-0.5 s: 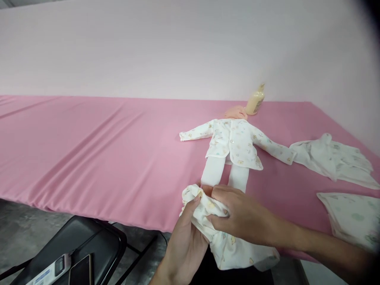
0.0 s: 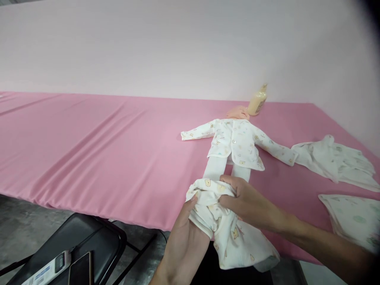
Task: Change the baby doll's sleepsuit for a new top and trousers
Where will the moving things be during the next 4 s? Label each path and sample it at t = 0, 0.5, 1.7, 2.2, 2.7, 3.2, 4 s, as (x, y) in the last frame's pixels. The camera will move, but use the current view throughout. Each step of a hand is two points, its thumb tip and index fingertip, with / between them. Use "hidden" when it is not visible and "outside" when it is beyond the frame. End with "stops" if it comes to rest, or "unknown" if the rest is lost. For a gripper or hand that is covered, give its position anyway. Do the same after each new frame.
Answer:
white baby trousers with pastel animal print: (224, 222) (222, 218) (224, 211) (221, 210) (227, 207) (229, 208) (233, 197)
right hand: (222, 199)/(225, 198) (213, 202)/(210, 182) (237, 199)/(238, 175) (254, 249)/(261, 263) (255, 215)/(252, 217) (251, 231)/(254, 239) (269, 208)/(263, 212)

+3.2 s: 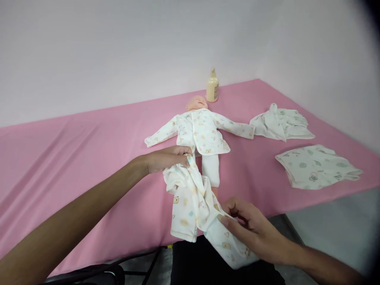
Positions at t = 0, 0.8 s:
white baby trousers with pastel animal print: (201, 203) (204, 190)
left hand: (192, 166)/(189, 163) (201, 152)/(197, 158)
right hand: (222, 217)/(228, 222) (237, 187)/(235, 191)

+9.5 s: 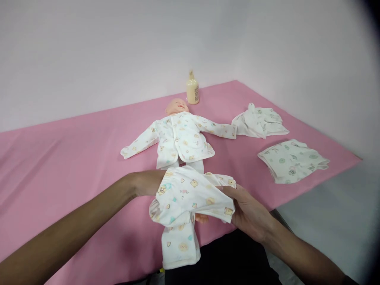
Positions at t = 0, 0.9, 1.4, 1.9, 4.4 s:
white baby trousers with pastel animal print: (187, 204) (190, 216) (192, 218) (190, 223) (210, 214)
right hand: (217, 185)/(208, 181) (191, 185)/(186, 188) (192, 201)/(185, 193) (200, 204)/(195, 196) (249, 215)/(234, 194)

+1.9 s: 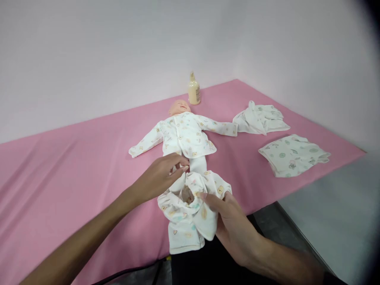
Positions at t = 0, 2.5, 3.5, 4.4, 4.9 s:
white baby trousers with pastel animal print: (194, 209) (212, 203) (214, 206) (215, 189) (212, 204)
left hand: (186, 169)/(190, 172) (207, 173)/(216, 170) (224, 190)/(220, 183) (195, 151)/(201, 149) (213, 175)/(204, 161)
right hand: (202, 192)/(198, 187) (247, 203)/(234, 185) (233, 188)/(228, 187) (248, 210)/(237, 190) (233, 218)/(221, 200)

